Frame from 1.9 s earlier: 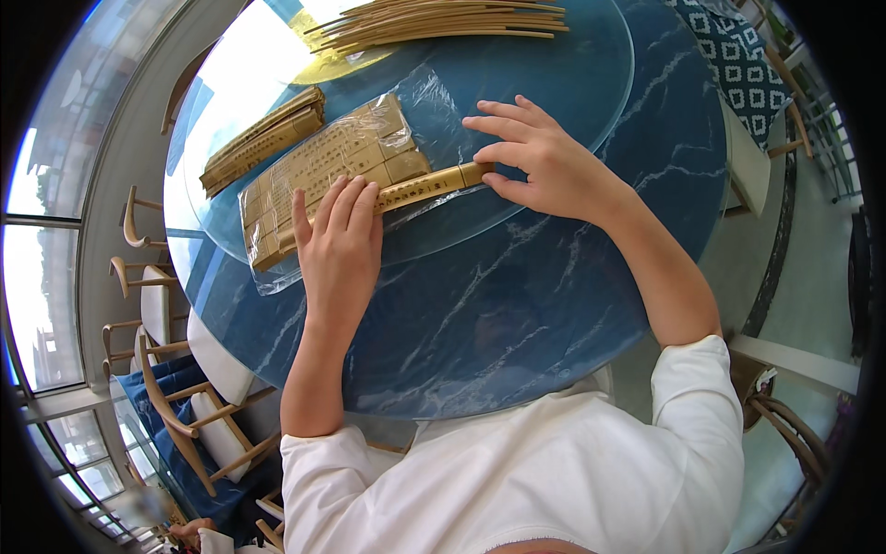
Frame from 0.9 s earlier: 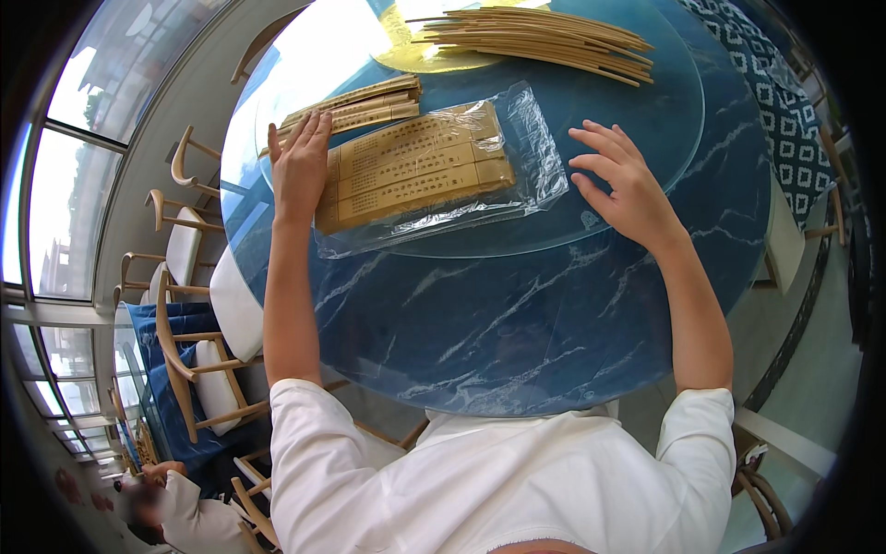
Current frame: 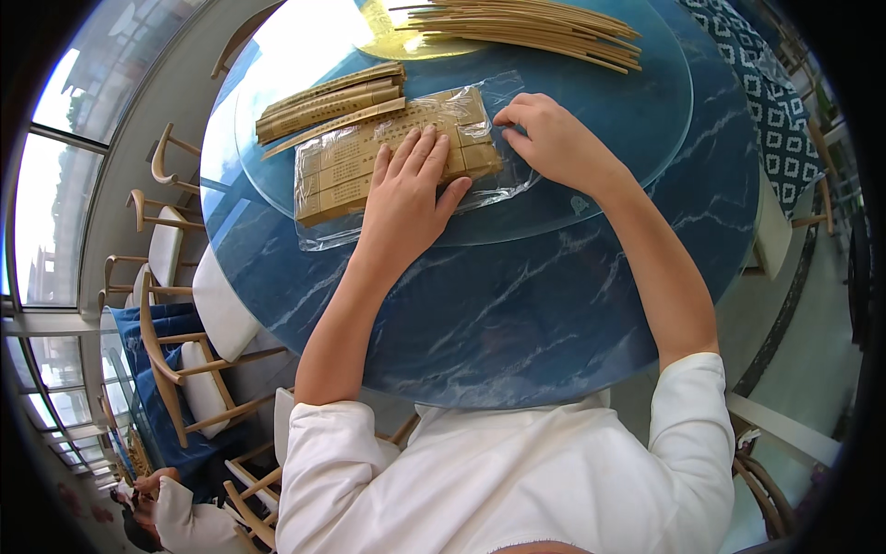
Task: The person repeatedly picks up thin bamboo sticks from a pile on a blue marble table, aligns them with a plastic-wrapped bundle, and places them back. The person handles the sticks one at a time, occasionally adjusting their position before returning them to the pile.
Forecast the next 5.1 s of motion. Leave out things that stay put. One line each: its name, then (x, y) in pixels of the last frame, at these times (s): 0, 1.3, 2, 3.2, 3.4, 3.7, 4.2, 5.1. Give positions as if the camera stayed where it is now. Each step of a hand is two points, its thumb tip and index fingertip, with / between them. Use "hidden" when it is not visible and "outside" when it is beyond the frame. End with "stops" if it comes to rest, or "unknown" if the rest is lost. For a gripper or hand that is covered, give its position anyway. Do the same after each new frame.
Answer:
printed kraft paper chopstick sleeve: hidden hidden hidden (519, 74) (480, 53) (431, 105) (426, 133) (443, 116)
right hand: (503, 132)/(498, 121) (487, 140)/(483, 130) (490, 143)/(493, 139) (608, 59)/(648, 33) (609, 32)/(632, 14) (541, 81)/(541, 71) (583, 57)/(577, 32) (633, 72)/(629, 71)

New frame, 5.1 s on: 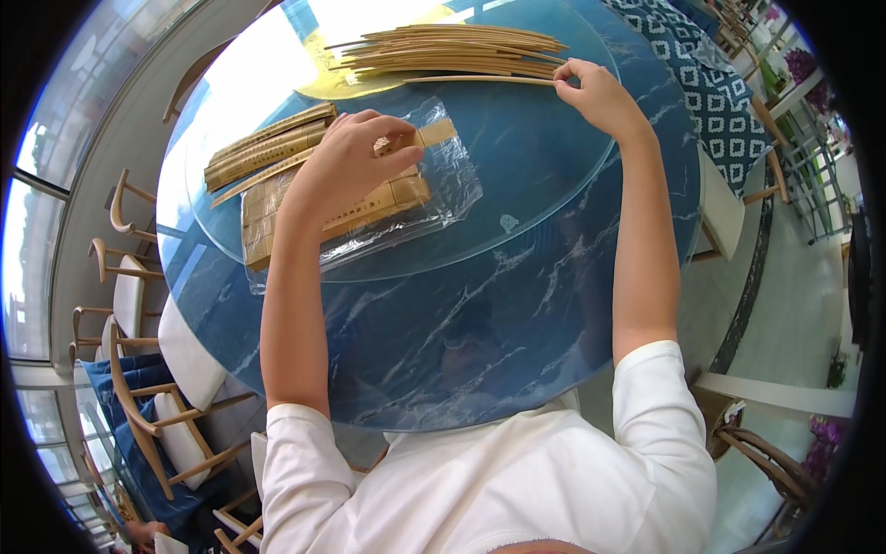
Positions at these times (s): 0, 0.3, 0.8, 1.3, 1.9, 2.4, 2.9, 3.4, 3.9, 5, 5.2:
printed kraft paper chopstick sleeve: (377, 151) (393, 144) (396, 145) (398, 147) (396, 150) (395, 150) (415, 142) (395, 141) (383, 163) stops
thin bamboo chopstick: (482, 79) (517, 91) (525, 109) (521, 115) (518, 117) (514, 121) (525, 116) (519, 106) (514, 109) (518, 115) (518, 115)
left hand: (418, 154)/(406, 135) (395, 148)/(389, 152) (390, 144)/(388, 159) (386, 146)/(392, 142) (383, 151)/(389, 149) (381, 146)/(388, 151) (398, 143)/(398, 148) (396, 157)/(393, 150) (401, 179)/(386, 170) stops
right hand: (563, 84)/(560, 83) (594, 105)/(589, 97) (627, 105)/(619, 98) (614, 107)/(607, 101) (613, 108)/(605, 105) (607, 108)/(599, 109) (615, 103)/(608, 105) (621, 90)/(613, 88) (632, 95)/(618, 89) stops

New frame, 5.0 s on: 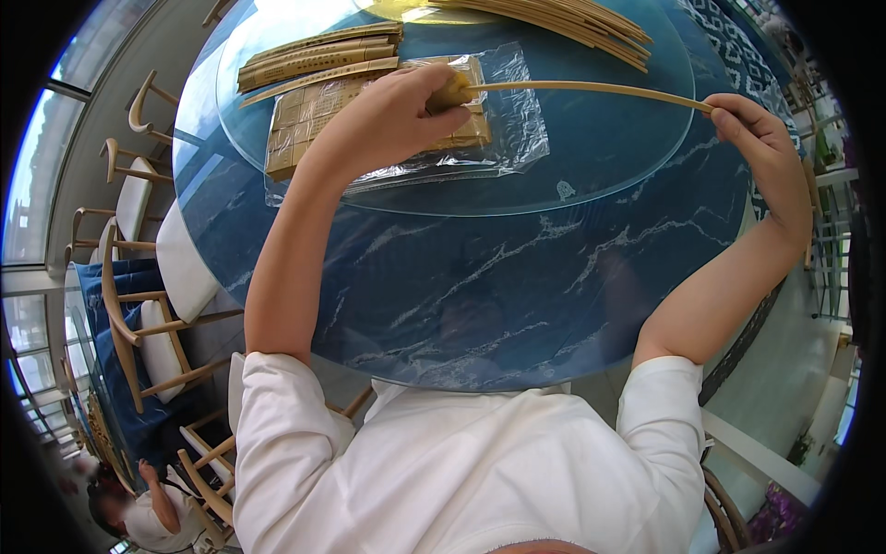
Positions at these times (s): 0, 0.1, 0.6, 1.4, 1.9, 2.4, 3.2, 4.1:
printed kraft paper chopstick sleeve: (446, 94) (446, 94) (444, 95) (445, 97) (284, 199) (304, 184) (346, 154) (383, 137)
thin bamboo chopstick: (595, 86) (596, 87) (594, 91) (594, 99) (589, 112) (571, 111) (495, 111) (508, 123)
left hand: (468, 114)/(445, 101) (467, 114)/(446, 99) (470, 114)/(438, 102) (468, 114)/(435, 103) (474, 120)/(454, 117) (486, 131)/(467, 126) (468, 117)/(463, 115) (485, 127)/(474, 134)
right hand: (715, 111)/(701, 99) (716, 111)/(702, 100) (716, 117)/(702, 112) (720, 124)/(704, 131) (713, 123)/(704, 143) (680, 114)/(671, 117) (593, 109)/(594, 108) (608, 144)/(619, 143)

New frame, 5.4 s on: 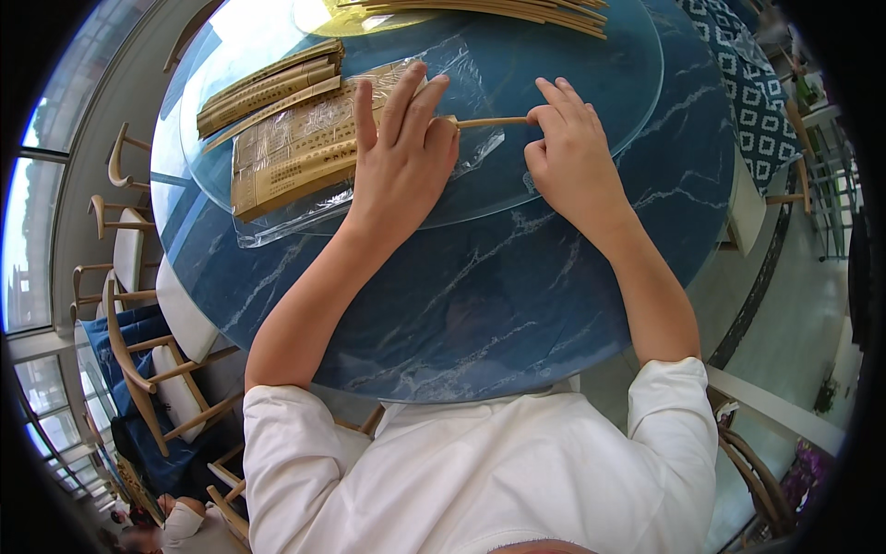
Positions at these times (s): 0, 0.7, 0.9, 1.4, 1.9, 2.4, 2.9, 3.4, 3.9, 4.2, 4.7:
printed kraft paper chopstick sleeve: (339, 166) (353, 171) (352, 182) (353, 181) (352, 181) (288, 197) (271, 203) (268, 205) (277, 192) (304, 175) (327, 172)
thin bamboo chopstick: hidden hidden hidden hidden outside (560, 57) (535, 64) (539, 69) (500, 80) (467, 91) (465, 109)
left hand: (448, 133)/(442, 137) (462, 144)/(460, 143) (459, 142)/(456, 141) (462, 140)/(459, 139) (463, 138)/(460, 135) (426, 104)/(413, 104) (408, 95)/(400, 95) (411, 98)/(403, 99) (417, 99)/(406, 104) (427, 100)/(419, 99) (446, 113)/(444, 108)
right hand: (538, 137)/(538, 117) (497, 168)/(484, 134) (507, 153)/(490, 123) (589, 24)/(590, 14) (610, 17)/(608, 17) (689, 53)/(674, 64) (683, 48)/(664, 60) (671, 45)/(653, 62) (605, 54)/(600, 78) (571, 71)/(573, 65) (529, 116)/(531, 82)

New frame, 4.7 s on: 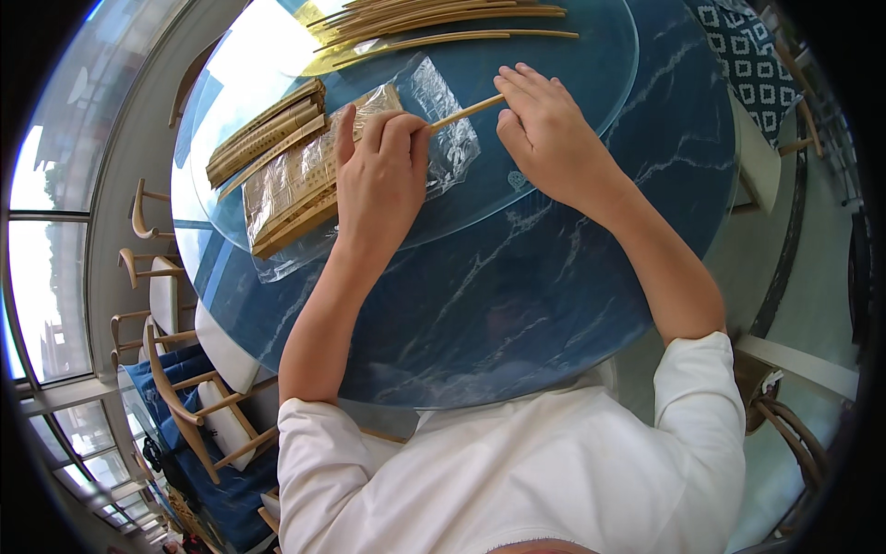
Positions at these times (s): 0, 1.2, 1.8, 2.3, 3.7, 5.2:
printed kraft paper chopstick sleeve: (325, 205) (370, 220) (371, 219) (367, 220) (370, 220) (396, 203)
thin bamboo chopstick: (443, 122) (469, 146) (472, 144) (468, 143) (461, 148) hidden
left hand: (424, 130)/(420, 126) (457, 169)/(450, 158) (457, 169)/(451, 159) (455, 168)/(448, 156) (461, 172)/(460, 157) (388, 216)/(380, 203)
right hand: (504, 116)/(502, 81) (503, 154)/(499, 131) (507, 145)/(505, 129) (504, 146)/(499, 132) (492, 160)/(478, 145) (480, 163)/(471, 153)

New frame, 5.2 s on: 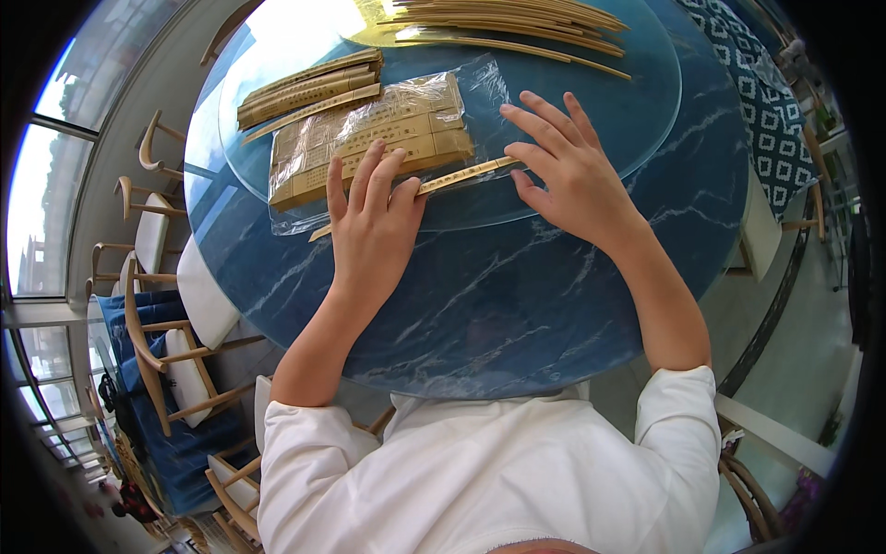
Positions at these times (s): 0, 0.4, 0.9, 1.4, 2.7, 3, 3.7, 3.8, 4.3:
printed kraft paper chopstick sleeve: (421, 188) (438, 187) (424, 161) (419, 141) (325, 99) (319, 100) stops
left hand: (416, 198)/(414, 182) (425, 198)/(428, 188) (382, 178)/(386, 162) (359, 162)/(367, 142) (261, 128)/(260, 112) (256, 138)/(254, 113) (226, 112)/(225, 115) (223, 110)/(226, 112) (219, 96)/(231, 97)
right hand: (518, 169)/(513, 158) (503, 178)/(495, 168) (532, 153)/(532, 146) (532, 143)/(535, 137) (540, 130)/(539, 118) stops

